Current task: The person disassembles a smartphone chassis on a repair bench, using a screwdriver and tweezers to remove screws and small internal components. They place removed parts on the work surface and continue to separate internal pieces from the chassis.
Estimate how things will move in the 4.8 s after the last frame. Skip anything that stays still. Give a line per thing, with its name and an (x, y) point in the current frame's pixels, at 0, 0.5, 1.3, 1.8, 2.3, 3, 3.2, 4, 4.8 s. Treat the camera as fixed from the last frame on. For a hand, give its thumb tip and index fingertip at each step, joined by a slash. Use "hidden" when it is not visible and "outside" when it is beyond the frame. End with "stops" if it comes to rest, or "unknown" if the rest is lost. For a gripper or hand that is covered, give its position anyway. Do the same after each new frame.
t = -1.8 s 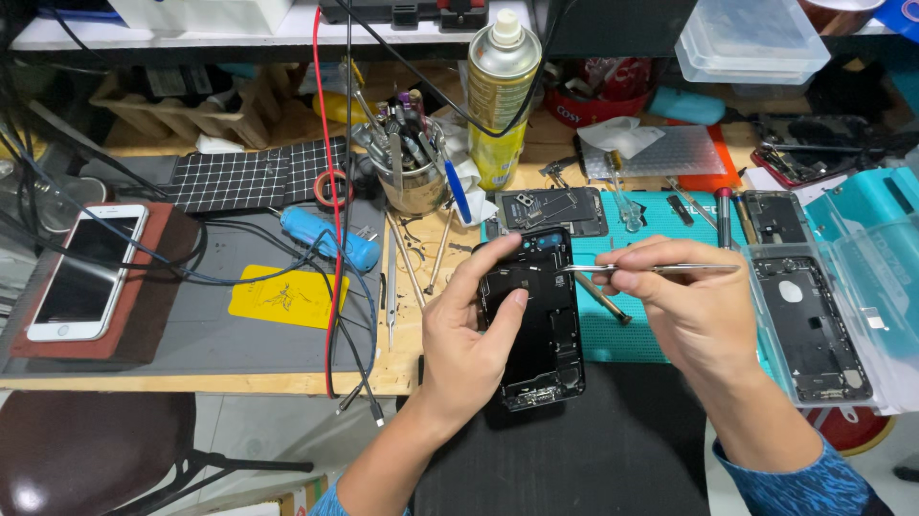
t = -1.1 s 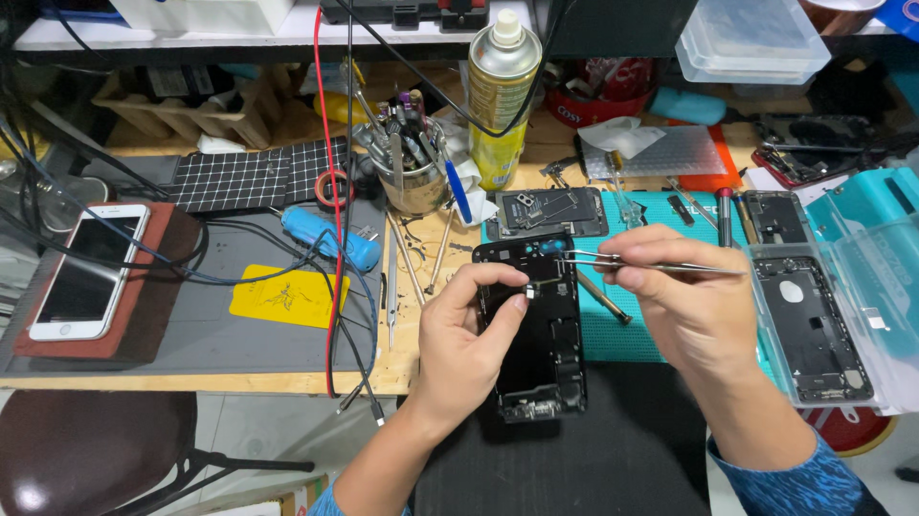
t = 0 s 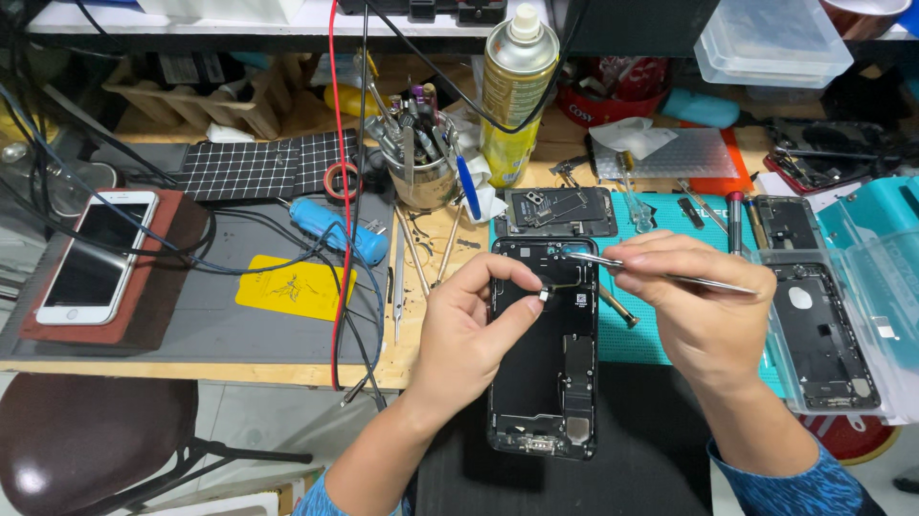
black smartphone chassis: (544, 347) (544, 342) (544, 334) (543, 331) (549, 332) (543, 345) (546, 344) (536, 311) (547, 325)
curved metal tweezers: (663, 275) (652, 275) (711, 241) (754, 252) (656, 342) (766, 278) (724, 280) (655, 243) (652, 250)
left hand: (539, 306)/(533, 285) (540, 307)/(538, 296) (536, 306)/(536, 296) (534, 299)/(532, 281) (544, 301)/(538, 267) (540, 310)/(533, 267) (544, 314)/(540, 271) (551, 261)/(547, 239) (563, 277)/(558, 252)
right hand: (622, 286)/(631, 271) (613, 285)/(618, 265) (690, 248)/(695, 230) (741, 242)/(688, 237) (569, 315)/(581, 275) (800, 243)/(681, 267) (647, 284)/(656, 262) (613, 246)/(624, 233) (611, 253)/(626, 249)

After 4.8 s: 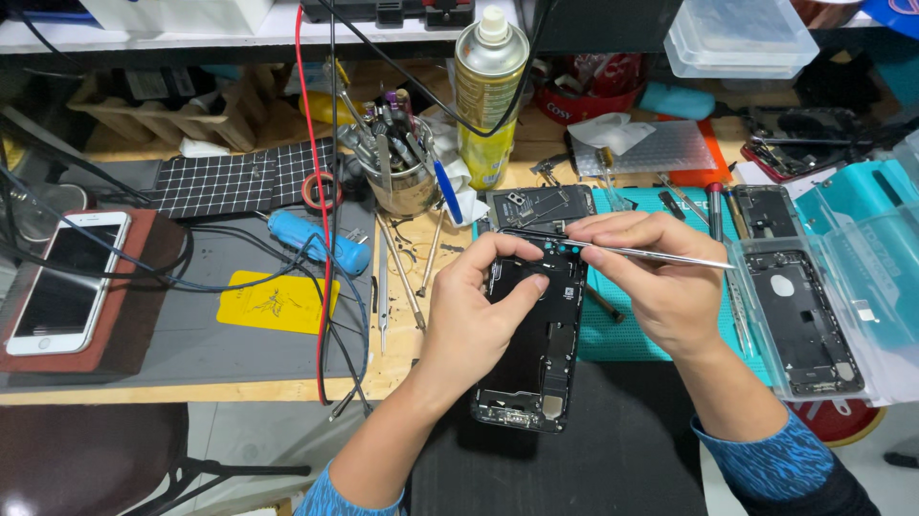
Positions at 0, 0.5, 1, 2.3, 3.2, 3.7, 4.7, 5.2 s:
black smartphone chassis: (530, 333) (532, 335) (523, 340) (531, 359) (528, 354) (528, 351) (535, 304) (531, 305)
curved metal tweezers: (632, 251) (628, 257) (633, 266) (647, 295) (653, 293) (709, 296) (623, 240) (616, 243)
left hand: (544, 282)/(537, 257) (542, 286)/(536, 261) (536, 283)/(528, 269) (537, 292)/(529, 263) (537, 289)/(527, 270) (535, 288)/(524, 267) (529, 264)/(517, 240) (523, 263)/(516, 244)
right hand: (592, 256)/(606, 251) (588, 259)/(602, 255) (584, 270)/(594, 262) (583, 295)/(598, 281) (593, 297)/(607, 284) (631, 273)/(632, 263) (547, 256)/(542, 242) (542, 262)/(540, 248)

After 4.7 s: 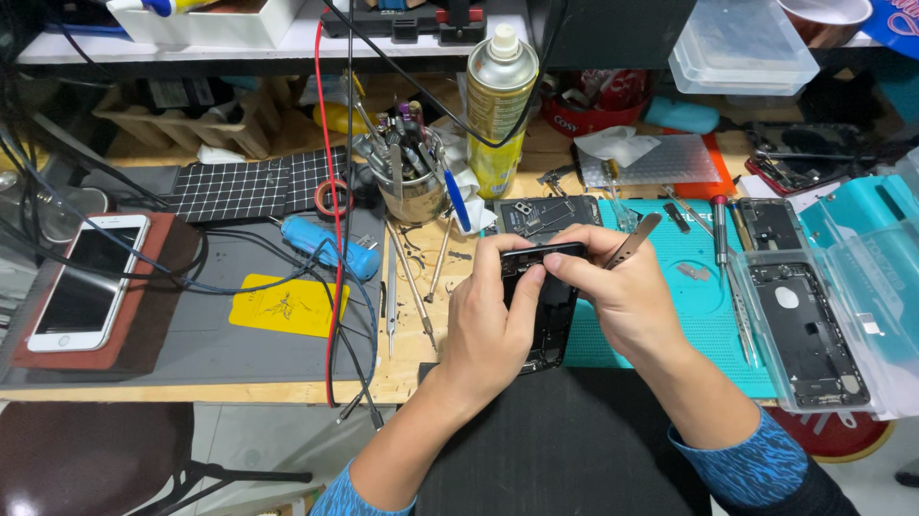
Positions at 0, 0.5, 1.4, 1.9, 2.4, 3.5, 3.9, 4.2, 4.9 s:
black smartphone chassis: (540, 308) (536, 309) (532, 311) (535, 308) (536, 310) (526, 307) (527, 330) (529, 344) (550, 325)
curved metal tweezers: (626, 247) (620, 250) (616, 263) (618, 261) (618, 262) (637, 249) (658, 256) (655, 272) (627, 255)
left hand: (535, 269)/(523, 245) (529, 267)/(523, 249) (527, 264)/(519, 259) (532, 271)/(520, 256) (533, 273)/(521, 256) (531, 271)/(530, 243) (532, 281)/(533, 251) (534, 291)/(525, 266) (513, 276)/(530, 269)
right hand: (552, 262)/(548, 249) (547, 268)/(546, 254) (545, 273)/(539, 263) (547, 270)/(542, 263) (546, 274)/(543, 264) (568, 261)/(557, 232) (583, 265)/(574, 241) (577, 279)/(571, 257) (558, 271)/(550, 259)

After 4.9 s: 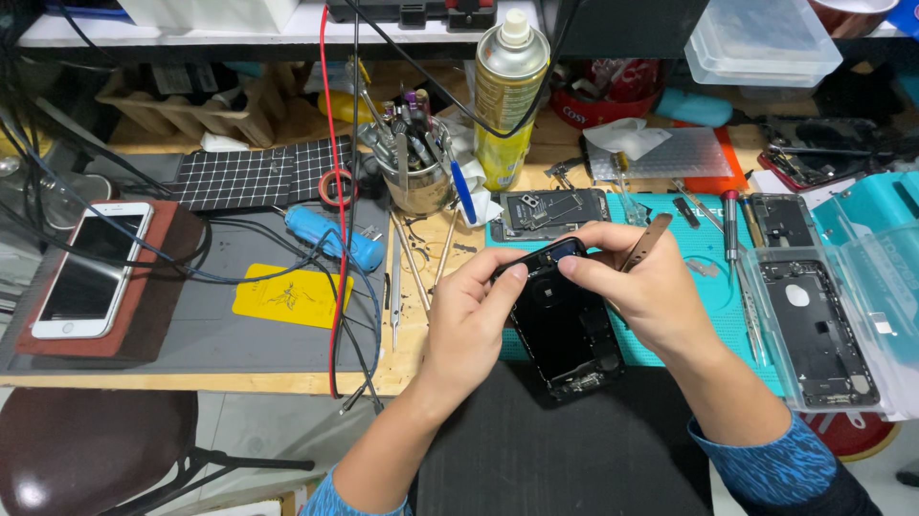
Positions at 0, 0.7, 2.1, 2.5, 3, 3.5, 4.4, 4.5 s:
black smartphone chassis: (559, 321) (548, 326) (540, 348) (540, 348) (535, 346) (523, 320) (464, 313) (464, 311)
curved metal tweezers: (639, 251) (630, 265) (638, 286) (638, 284) (625, 279) (693, 209) (574, 240) (572, 240)
left hand: (522, 270)/(539, 263) (538, 276)/(528, 266) (528, 265)/(522, 261) (528, 266)/(522, 261) (526, 266)/(517, 264) (493, 246)/(492, 244) (400, 262)/(409, 257) (400, 261)/(409, 256)
right hand: (567, 267)/(559, 254) (557, 274)/(554, 268) (581, 287)/(581, 269) (578, 286)/(580, 269) (571, 282)/(573, 268) (664, 199)/(644, 199) (547, 260)/(570, 256) (542, 261)/(568, 258)

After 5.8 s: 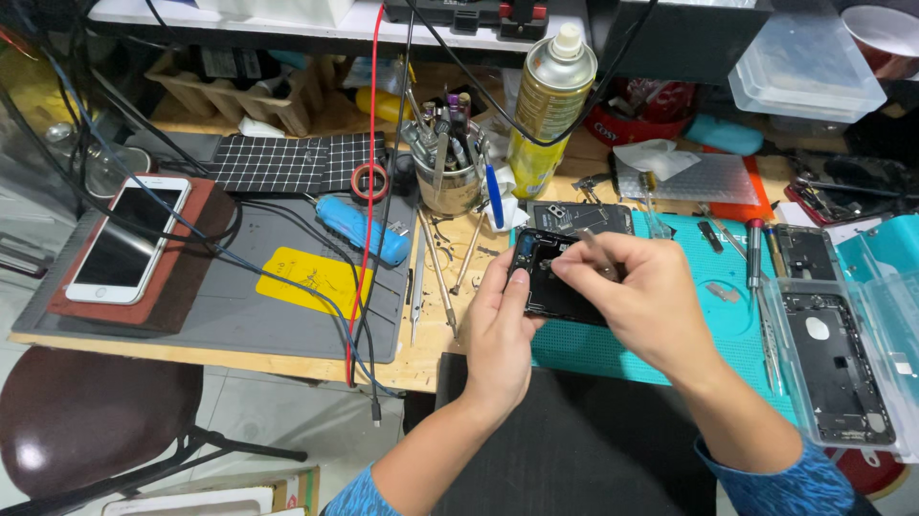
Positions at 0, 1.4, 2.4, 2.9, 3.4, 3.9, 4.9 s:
black smartphone chassis: (572, 284) (588, 273) (550, 293) (563, 311) (566, 352) (555, 375) (541, 363)
curved metal tweezers: (603, 258) (571, 267) (566, 273) (612, 253) (604, 255) (597, 266) (596, 263)
left hand: (519, 272)/(534, 246) (517, 280)/(530, 247) (517, 282)/(526, 256) (508, 272)/(524, 257) (530, 290)/(544, 252) (542, 306)/(542, 225) (541, 296)/(549, 292)
right hand: (565, 267)/(563, 266) (534, 265)/(540, 275) (529, 273)/(546, 295) (567, 249)/(607, 287) (558, 275)/(551, 247) (567, 305)/(560, 292) (561, 295)/(560, 289)

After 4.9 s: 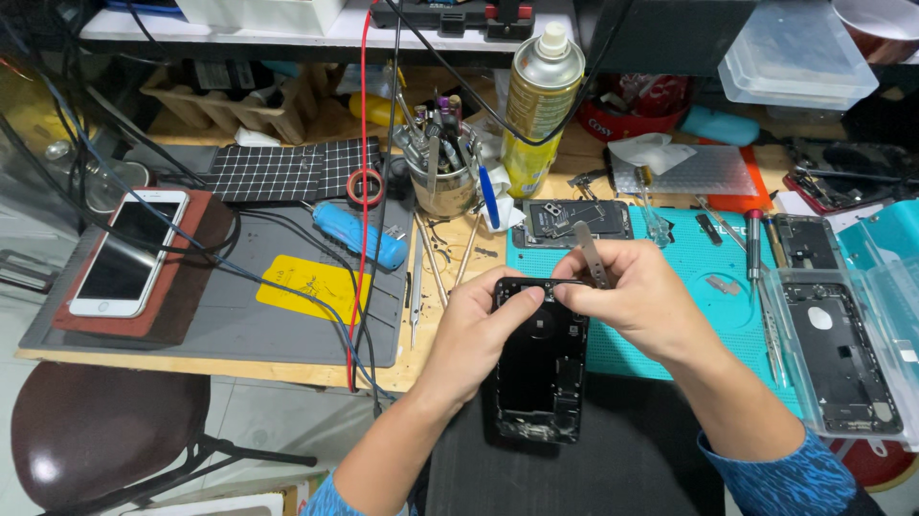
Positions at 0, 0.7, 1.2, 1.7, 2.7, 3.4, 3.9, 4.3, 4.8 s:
black smartphone chassis: (541, 361) (541, 369) (536, 361) (544, 336) (547, 336) (559, 336) (599, 344) (589, 335) (493, 330)
curved metal tweezers: (593, 258) (595, 259) (588, 247) (651, 217) (609, 244) (727, 211) (713, 302) hidden hidden
left hand: (538, 294)/(546, 290) (544, 296)/(543, 305) (537, 277)/(545, 275) (540, 258)/(548, 268) (546, 262)/(551, 266) (560, 259)/(562, 266) (610, 267)/(612, 276) (596, 256)/(599, 261) (477, 258)/(479, 262)
right hand: (559, 292)/(558, 286) (560, 293)/(558, 285) (557, 275)/(554, 272) (687, 178)/(633, 204) (585, 252)/(588, 243) (691, 241)/(715, 242) (699, 306)/(734, 307) (689, 285)/(699, 283) (618, 295)/(626, 282)

